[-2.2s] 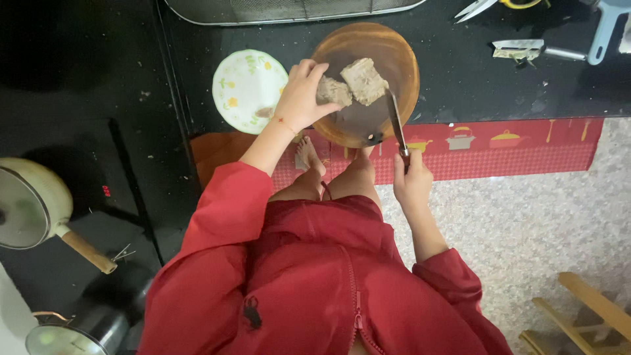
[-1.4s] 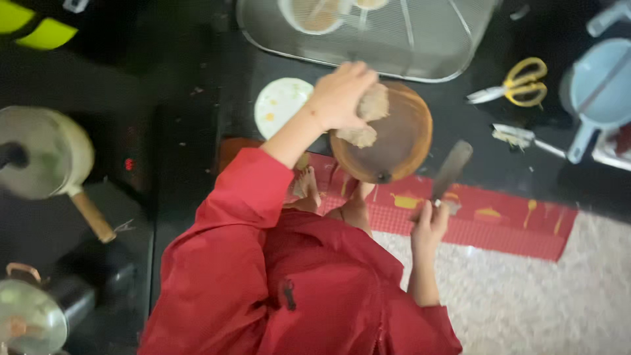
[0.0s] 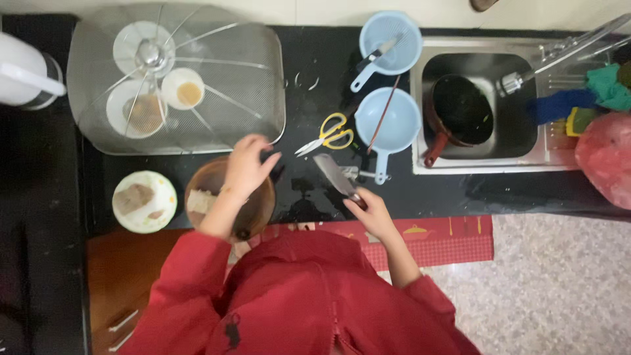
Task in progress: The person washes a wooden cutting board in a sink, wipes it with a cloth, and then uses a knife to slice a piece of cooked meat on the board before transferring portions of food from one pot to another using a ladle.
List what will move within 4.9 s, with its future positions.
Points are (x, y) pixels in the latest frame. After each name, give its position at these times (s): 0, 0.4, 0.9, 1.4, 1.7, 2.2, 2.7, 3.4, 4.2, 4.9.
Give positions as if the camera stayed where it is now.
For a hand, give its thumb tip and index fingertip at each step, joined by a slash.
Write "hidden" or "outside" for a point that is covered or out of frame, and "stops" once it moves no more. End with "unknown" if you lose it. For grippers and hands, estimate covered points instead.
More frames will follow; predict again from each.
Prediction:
broad cleaver: (338, 178) (407, 202) (386, 142) (221, 223) (205, 354) outside outside outside outside outside
pointed knife with black handle: (380, 51) (383, 46) (349, 147) (168, 323) outside outside outside outside outside outside
left hand: (280, 157)/(271, 151) (381, 55)/(368, 46) (347, 160)/(350, 160) (192, 317)/(216, 295) outside outside outside outside outside outside
right hand: (343, 207)/(353, 210) (402, 228)/(406, 238) (394, 174)/(385, 174) (253, 229)/(262, 222) (236, 348)/(239, 332) outside outside outside/(0, 283) outside outside

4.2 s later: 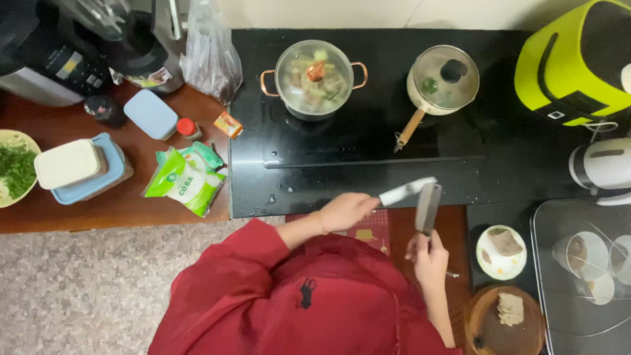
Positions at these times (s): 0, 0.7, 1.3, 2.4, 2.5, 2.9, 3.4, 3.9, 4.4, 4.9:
broad cleaver: (427, 212) (411, 202) (378, 193) (364, 197) (366, 198) (377, 193) (369, 184) (385, 189) (361, 195) (405, 200)
pointed knife with black handle: (396, 195) (379, 187) (337, 180) (346, 191) (352, 189) (340, 185) (361, 183) (321, 163) (367, 189) (369, 189)
left hand: (380, 203)/(371, 221) (354, 201)/(343, 219) (320, 199)/(315, 218) (328, 208)/(323, 229) (331, 209)/(326, 230) (324, 203)/(317, 225) (341, 205)/(333, 214) (321, 187)/(313, 196) (344, 208)/(336, 228) (347, 207)/(340, 228)
right hand: (421, 237)/(414, 249) (409, 229)/(411, 237) (376, 214)/(386, 219) (373, 221)/(381, 223) (367, 219)/(376, 221) (380, 216)/(386, 219) (368, 212)/(369, 217) (380, 219)/(373, 230) (370, 220)/(377, 220) (399, 224)/(402, 231)

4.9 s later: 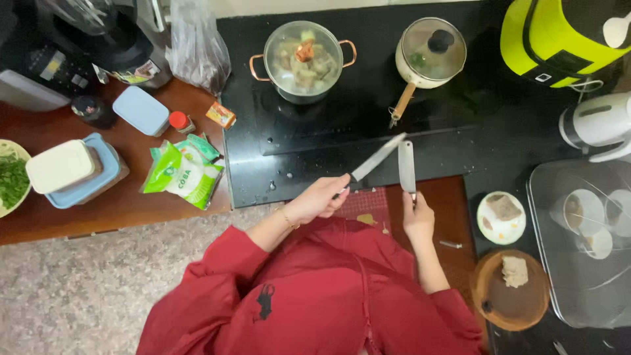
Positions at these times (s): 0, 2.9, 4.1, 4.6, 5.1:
broad cleaver: (407, 170) (517, 113) stops
pointed knife with black handle: (369, 166) (537, 118) stops
glass lid with black knob: (435, 47) (481, 10) (524, 121) (526, 128) (526, 128)
right hand: (402, 196)/(405, 203) (482, 14)/(480, 11) (519, 126)/(522, 115) (582, 81)/(582, 76) outside

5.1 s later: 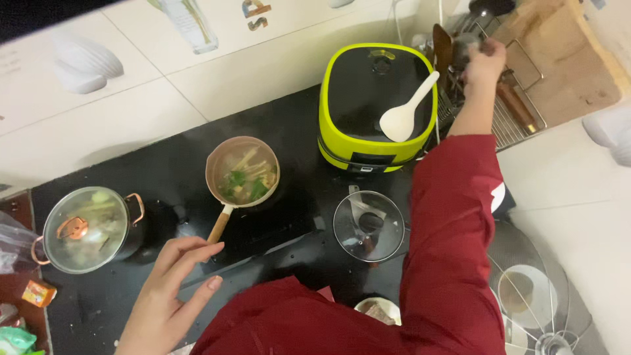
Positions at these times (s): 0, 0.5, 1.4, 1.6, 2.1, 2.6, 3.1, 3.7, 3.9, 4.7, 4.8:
glass lid with copper handle: (84, 229) (84, 229) (68, 238) (79, 231) (29, 218) (26, 228) (136, 230) (302, 259) stops
metal ladle: (467, 49) (341, 152) (95, 218) (98, 204) (57, 222) (70, 239) (156, 255) (337, 279) (337, 268) (236, 242) (220, 237)
cream saucepan with wooden handle: (243, 173) (243, 173) (243, 173) (243, 173) (243, 173) (243, 173) (243, 173) (243, 177) (245, 175) (218, 227) (214, 230)
left hand: (217, 283)/(222, 252) (185, 268)/(232, 233) outside outside outside outside outside/(83, 348) (226, 248)/(226, 246) (230, 242)/(230, 242) (198, 305)/(193, 309) (193, 306)/(185, 314)
right hand: (474, 39)/(487, 31) (320, 213)/(320, 220) (77, 245)/(66, 240) (75, 236)/(75, 235) (31, 211)/(38, 221) (35, 220)/(50, 231) (144, 233)/(152, 229) (301, 258)/(312, 250) (307, 261)/(316, 252) (273, 235)/(273, 233) (224, 228)/(228, 230)

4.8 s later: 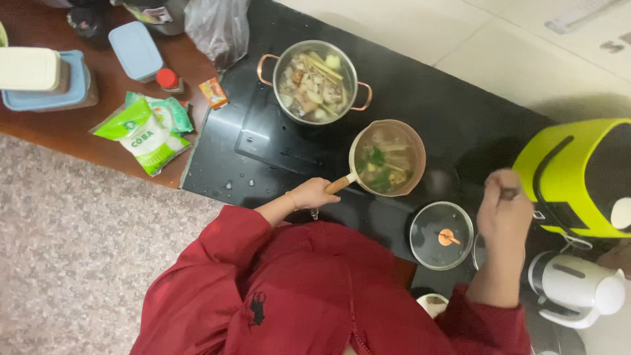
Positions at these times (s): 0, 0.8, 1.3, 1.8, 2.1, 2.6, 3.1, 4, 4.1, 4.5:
metal ladle: (471, 188) (343, 87) (345, 102) (346, 110) (353, 111) (368, 116) (407, 158) (387, 175) (389, 176) (377, 198)
cream saucepan with wooden handle: (387, 158) (376, 157) (374, 157) stops
meaty bone with lemongrass stalks: hidden (312, 81) (313, 86) (321, 87) (327, 86) (334, 83) (383, 120) (367, 151) stops
left hand: (344, 204)/(329, 204) (327, 196)/(320, 193) (323, 193)/(316, 191) (323, 194)/(317, 191) (323, 193)/(316, 191) (323, 193)/(315, 192) stops
right hand: (493, 187)/(485, 189) (346, 98)/(344, 98) (360, 98)/(349, 99) (373, 118)/(364, 112) (380, 121)/(370, 116) (396, 130)/(385, 124) (441, 192)/(430, 182) (388, 198)/(383, 193) (385, 202)/(382, 196) (371, 227)/(368, 223)

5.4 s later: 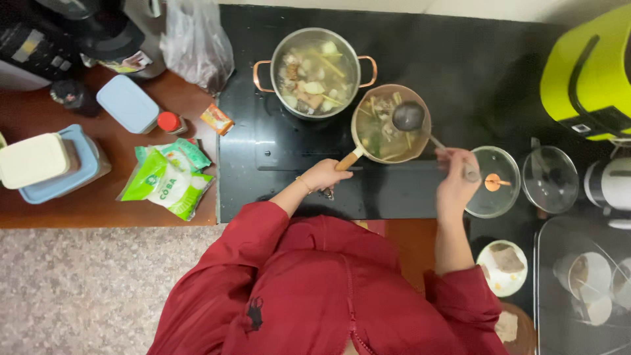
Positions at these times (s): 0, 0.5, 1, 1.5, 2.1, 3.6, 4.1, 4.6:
metal ladle: (427, 135) (337, 98) (331, 95) (343, 93) (348, 91) (419, 142) (394, 138) (362, 98)
pale chunk of boiled meat: hidden hidden hidden hidden (317, 87) (383, 123) (373, 134) (373, 134)
right hand: (460, 156)/(442, 157) (343, 118)/(343, 114) (328, 104)/(328, 102) (362, 85)/(349, 90) (379, 83)/(361, 86) (446, 147)/(429, 147) (400, 168)/(398, 163) (393, 129)/(379, 124)

